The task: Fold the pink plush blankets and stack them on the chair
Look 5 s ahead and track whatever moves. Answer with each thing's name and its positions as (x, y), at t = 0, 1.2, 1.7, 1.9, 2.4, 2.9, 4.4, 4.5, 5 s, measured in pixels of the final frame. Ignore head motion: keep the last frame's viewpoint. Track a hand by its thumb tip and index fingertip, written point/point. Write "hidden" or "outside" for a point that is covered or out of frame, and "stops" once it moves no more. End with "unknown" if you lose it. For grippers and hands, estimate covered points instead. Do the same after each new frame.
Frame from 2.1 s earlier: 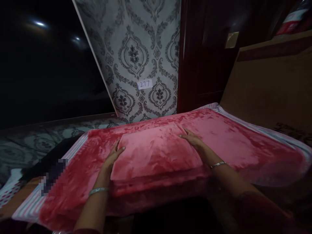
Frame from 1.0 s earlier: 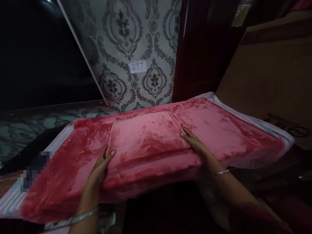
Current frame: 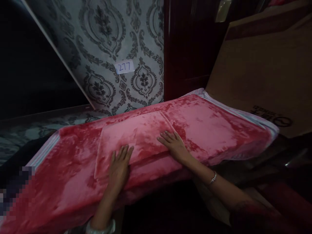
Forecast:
left hand: (123, 165)/(132, 148) (132, 128)/(130, 123) (124, 130)/(119, 127) (119, 130)/(114, 129) (118, 130)/(114, 128) (141, 147)/(138, 137) (147, 164)/(146, 150) stops
right hand: (169, 145)/(157, 139) (144, 122)/(145, 118) (146, 124)/(145, 120) (145, 123)/(145, 119) (146, 122)/(146, 118) (142, 143)/(138, 135) (140, 134)/(137, 127) (141, 129)/(139, 123) (144, 124)/(143, 119)

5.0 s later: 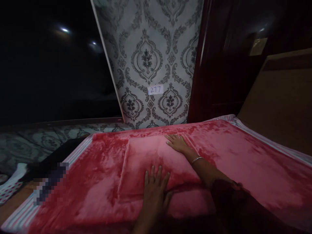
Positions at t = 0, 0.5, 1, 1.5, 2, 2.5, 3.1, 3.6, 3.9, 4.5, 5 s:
left hand: (165, 190)/(169, 172) (157, 192)/(160, 173) (160, 196)/(161, 175) (147, 189)/(146, 172) (145, 197)/(146, 177) (143, 194)/(145, 176) (190, 191)/(189, 171) (196, 194)/(197, 173) (198, 195)/(197, 173) (176, 156)/(180, 148) (168, 143)/(167, 137)
right hand: (167, 142)/(166, 136) (146, 165)/(139, 157) (152, 144)/(150, 140) (139, 160)/(133, 154) (129, 149)/(128, 145) (129, 144)/(129, 138) (173, 155)/(168, 150) (170, 139)/(168, 134) (171, 137)/(170, 133) (168, 178)/(160, 169) (167, 178)/(159, 165)

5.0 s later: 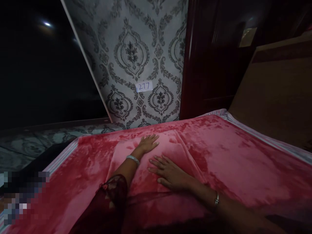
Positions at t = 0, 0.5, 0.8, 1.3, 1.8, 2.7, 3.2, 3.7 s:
folded pink plush blanket: (152, 161) (152, 161) (152, 161) (152, 161) (152, 161) (152, 161) (154, 170) (153, 166)
left hand: (158, 143)/(158, 136) (158, 144)/(157, 138) (149, 155)/(154, 150) (135, 146)/(136, 140) (133, 151)/(133, 142) (128, 178)/(125, 164) (115, 176)/(110, 164) (104, 201)/(110, 172)
right hand: (156, 182)/(148, 169) (157, 182)/(149, 170) (138, 185)/(129, 178) (133, 188)/(125, 180) (134, 187)/(125, 180) (181, 166)/(178, 155) unknown

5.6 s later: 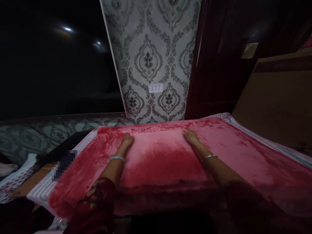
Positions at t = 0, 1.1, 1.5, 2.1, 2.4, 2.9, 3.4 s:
right hand: (181, 132)/(183, 128) (170, 138)/(170, 133) (175, 139)/(175, 134) (176, 148)/(176, 140) (171, 166)/(169, 154) (178, 166)/(175, 155) (203, 166)/(202, 155)

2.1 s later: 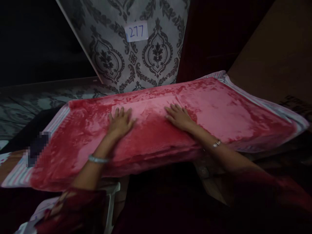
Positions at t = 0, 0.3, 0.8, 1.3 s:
left hand: (136, 119)/(131, 109) (149, 139)/(146, 126) (145, 138)/(142, 126) (115, 142)/(107, 135)
right hand: (165, 116)/(164, 108) (160, 135)/(157, 124) (167, 134)/(163, 124) (192, 131)/(191, 120)

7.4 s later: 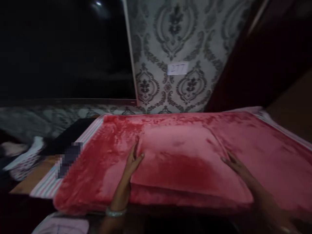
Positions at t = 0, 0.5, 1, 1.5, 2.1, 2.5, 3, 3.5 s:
folded pink plush blanket: (183, 159) (198, 153) (204, 161) (207, 164) (205, 166) (202, 162) (214, 166) (213, 165)
left hand: (145, 153)/(138, 140) (157, 148)/(147, 131) (177, 164)/(159, 148) unknown
right hand: (218, 153)/(215, 143) (239, 135)/(231, 121) (268, 177)/(259, 178) (256, 192)/(240, 187) (255, 183)/(243, 174) (251, 175)/(249, 168) (247, 183)/(249, 176) (245, 177)/(244, 172)

